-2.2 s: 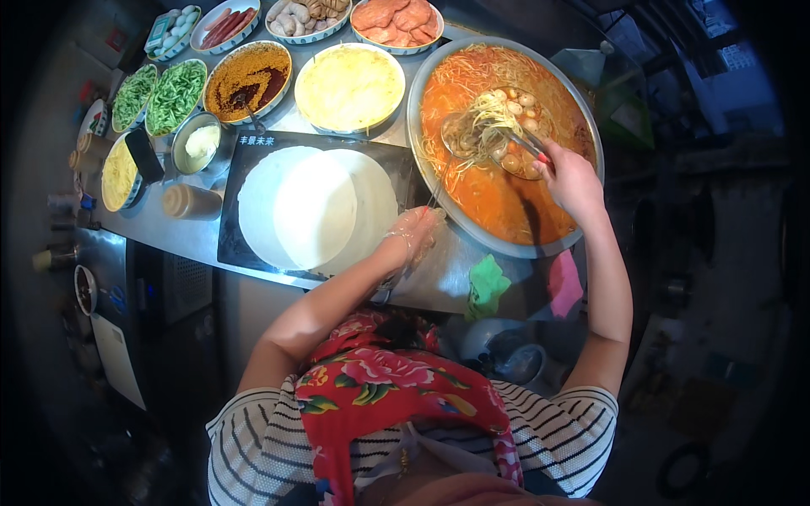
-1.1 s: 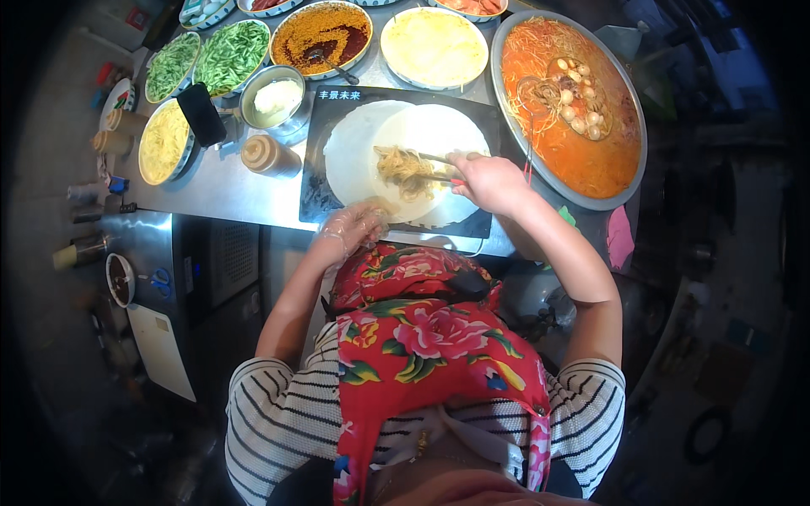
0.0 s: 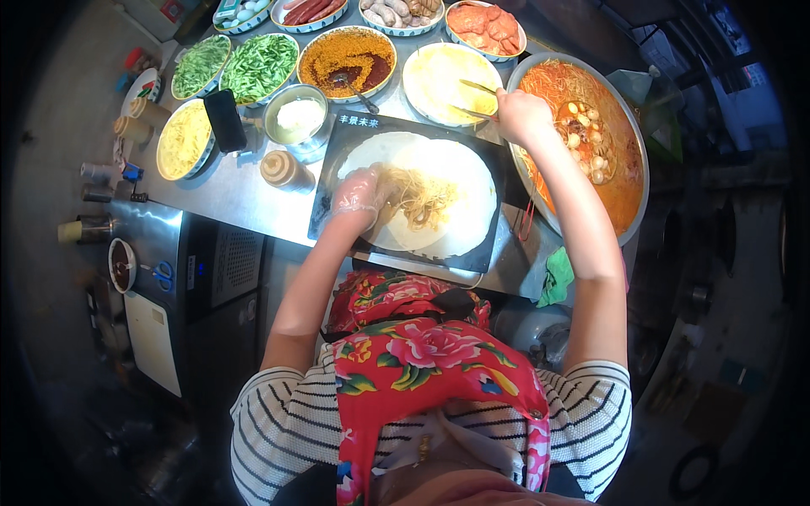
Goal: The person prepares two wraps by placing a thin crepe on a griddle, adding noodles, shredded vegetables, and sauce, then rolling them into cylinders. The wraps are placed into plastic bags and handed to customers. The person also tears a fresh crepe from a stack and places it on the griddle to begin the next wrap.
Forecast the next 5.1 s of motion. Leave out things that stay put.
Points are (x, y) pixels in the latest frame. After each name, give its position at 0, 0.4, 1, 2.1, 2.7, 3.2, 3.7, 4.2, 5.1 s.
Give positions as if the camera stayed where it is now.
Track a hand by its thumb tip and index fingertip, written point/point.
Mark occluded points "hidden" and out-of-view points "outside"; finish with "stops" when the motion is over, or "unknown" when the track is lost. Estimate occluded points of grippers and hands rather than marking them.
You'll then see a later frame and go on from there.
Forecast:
red-handled metal tongs: (487, 102) (485, 94) (497, 115) (476, 215) (350, 62) (291, 57) (290, 48) (465, 195) (449, 83)
portion of pale yellow shredded vegetables: hidden (463, 91) (468, 108) (431, 190) (428, 191) (428, 191) (428, 191) hidden hidden
portion of shredded cucumber: hidden hidden hidden hidden hidden (288, 69) (282, 55) (419, 189) (427, 193)
left hand: (388, 190)/(380, 175) (348, 244)/(343, 227) (353, 248)/(349, 230) (422, 223)/(431, 186) (416, 237)/(425, 215) (319, 247)/(324, 228) (328, 247)/(333, 229) (366, 253)/(372, 236) (249, 175)/(263, 164)
right hand: (498, 120)/(502, 101) (508, 104)/(508, 97) (518, 141)/(515, 117) (486, 216)/(487, 229) (381, 82)/(380, 59) (312, 63)/(314, 52) (323, 55)/(316, 37) (490, 216)/(485, 186) (326, 158)/(317, 195)

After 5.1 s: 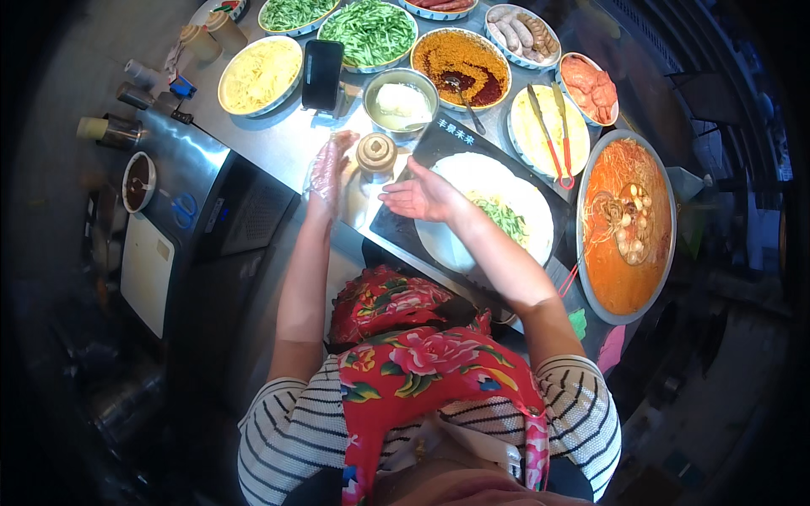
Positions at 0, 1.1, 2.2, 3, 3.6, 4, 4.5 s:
squeeze bottle of brown sauce: (376, 157) (581, 208) (376, 160) stops
small white spoon: (415, 126) (415, 126) (409, 118) (411, 129) (407, 120) (413, 128) (525, 205)
left hand: (333, 142)/(348, 136) (430, 231)/(442, 232) (351, 140)/(363, 133) (371, 118)/(373, 110) (360, 123)/(366, 116) (334, 134)/(347, 129) (293, 176)/(303, 172)
right hand: (412, 153)/(386, 186) (554, 205)/(581, 184) (426, 112)/(428, 113) (430, 135)/(435, 138) (416, 129)/(427, 137) (430, 127)/(428, 137) (529, 219)/(534, 215)

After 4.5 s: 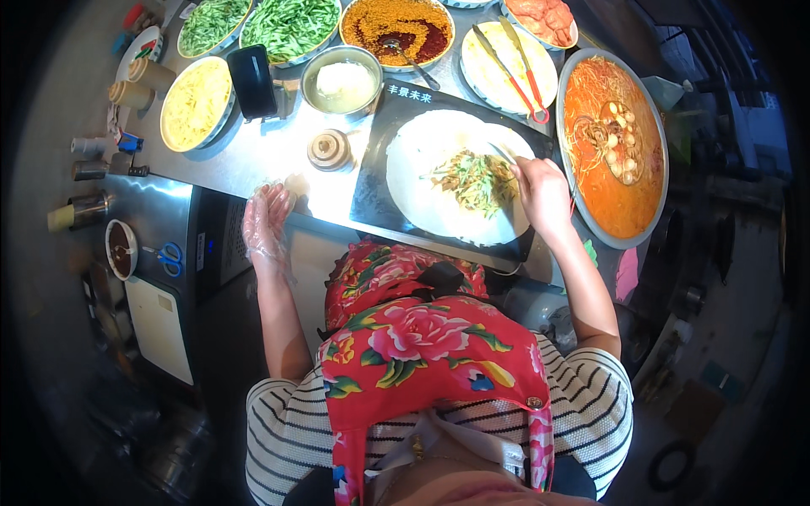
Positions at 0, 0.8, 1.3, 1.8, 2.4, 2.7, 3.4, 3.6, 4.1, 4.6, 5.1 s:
red-handled metal tongs: (515, 68) (515, 68) (515, 68) (515, 68) (515, 68) (510, 55) (493, 192) (485, 181) (493, 184) (517, 186) (521, 192)
small white spoon: (501, 153) (362, 96) stops
metal chili spoon: (411, 63) (405, 47) (402, 50) (494, 162) (411, 56) (421, 65) stops
left hand: (257, 193)/(267, 184) (253, 202)/(264, 193) (270, 193)/(279, 185) (279, 190)/(287, 181) (273, 205)/(279, 192) (282, 229)/(287, 219) (442, 201)/(432, 186) (446, 207)/(439, 193) (439, 216)/(432, 198) (427, 202)/(421, 187) (407, 162)/(405, 147)
right hand: (510, 166)/(514, 161) (426, 66)/(425, 57) (425, 61)/(411, 60) (531, 190)/(527, 178) (431, 71)/(441, 54) (520, 81)/(527, 54) (503, 222)/(510, 188) (497, 214)/(504, 180) (494, 211)/(499, 176) (514, 208)/(524, 179) (517, 218)/(532, 191)

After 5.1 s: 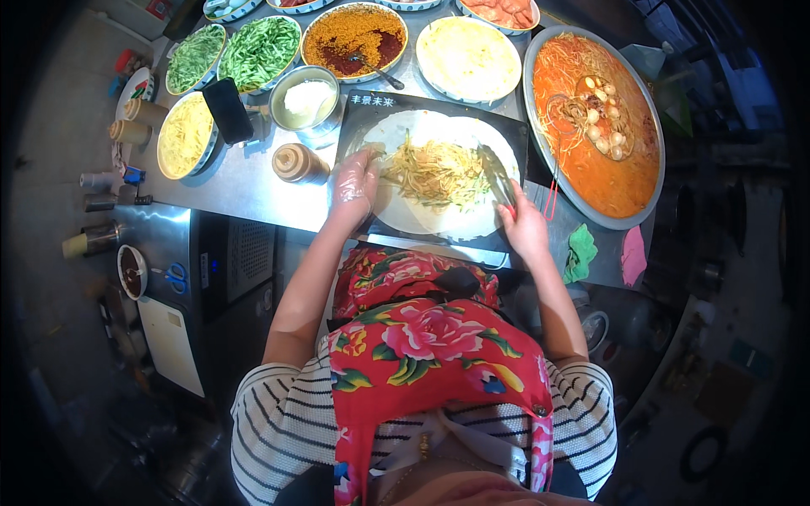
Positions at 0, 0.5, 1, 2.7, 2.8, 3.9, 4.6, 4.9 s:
red-handled metal tongs: (499, 181) (471, 204) (480, 169) (476, 62) stops
thin white crepe wrap: (438, 175) (438, 175) (438, 175) (441, 158) (440, 158) (455, 156) (447, 152) (447, 148)
left hand: (379, 166)/(376, 152) (390, 145)/(394, 132) (431, 127)/(437, 118) (449, 129)/(442, 134) (450, 129)/(443, 132) (433, 180)/(447, 160) (427, 180)/(447, 154) (437, 163)/(442, 145)
right hand: (499, 209)/(511, 179) (477, 224)/(477, 188) (496, 186)/(494, 155) (457, 153)/(459, 154) (457, 145)/(458, 147) (511, 179)/(525, 170) (466, 184)/(466, 158) (470, 162)/(467, 147)

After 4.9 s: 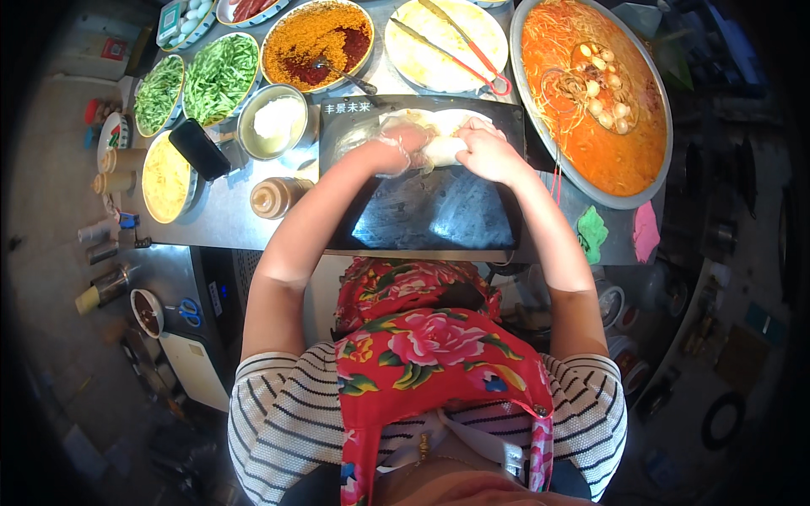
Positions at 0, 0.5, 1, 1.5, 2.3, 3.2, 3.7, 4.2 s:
thin white crepe wrap: (438, 143) (435, 140) (432, 138) (431, 135) (432, 128) (437, 158) stops
left hand: (428, 164)/(431, 142) (422, 156)/(421, 121) (424, 156)/(422, 115) (413, 157)/(417, 108) (409, 141)/(418, 101) (412, 165)/(423, 133) (426, 174)/(442, 135) (438, 228)/(451, 225)
right hand: (463, 158)/(458, 141) (455, 158)/(443, 130) (455, 159)/(442, 130) (454, 154)/(442, 121) (452, 145)/(442, 112) (446, 180)/(453, 144) (448, 179)/(457, 144) (413, 302)/(427, 272)

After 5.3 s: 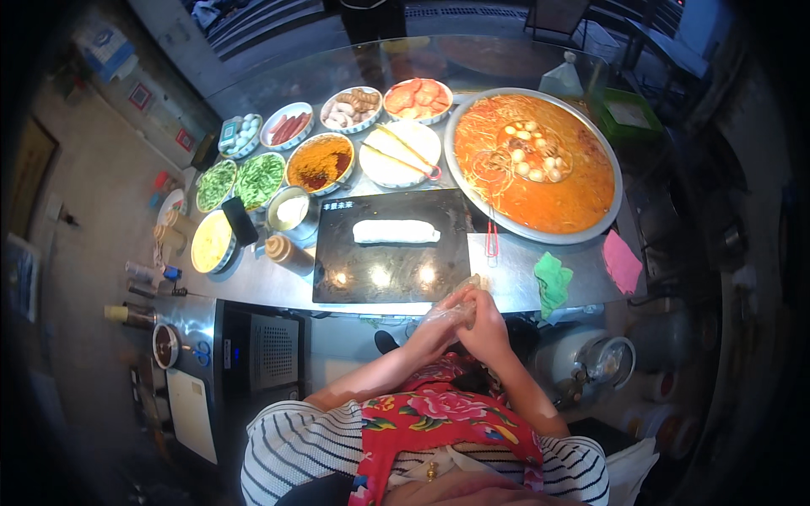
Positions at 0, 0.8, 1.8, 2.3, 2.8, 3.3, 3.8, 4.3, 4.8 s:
clear plastic bag: hidden hidden (538, 336) (444, 333) (408, 272) (390, 281) (363, 295) (412, 298) (386, 240)
left hand: (470, 315)/(477, 289) (389, 323)/(391, 327) (430, 360)/(433, 359) (439, 321)/(446, 319) (367, 257)/(356, 240) (348, 282)/(343, 260) (310, 262)/(313, 270) (369, 312)/(377, 309) (348, 264)/(352, 253)
right hand: (461, 315)/(469, 303) (488, 349)/(492, 351) (497, 365)/(509, 365) (461, 313)/(460, 291) (435, 269)/(430, 276) (444, 244)/(437, 252) (428, 292)/(427, 288) (446, 248)/(455, 273) (418, 250)/(400, 216)

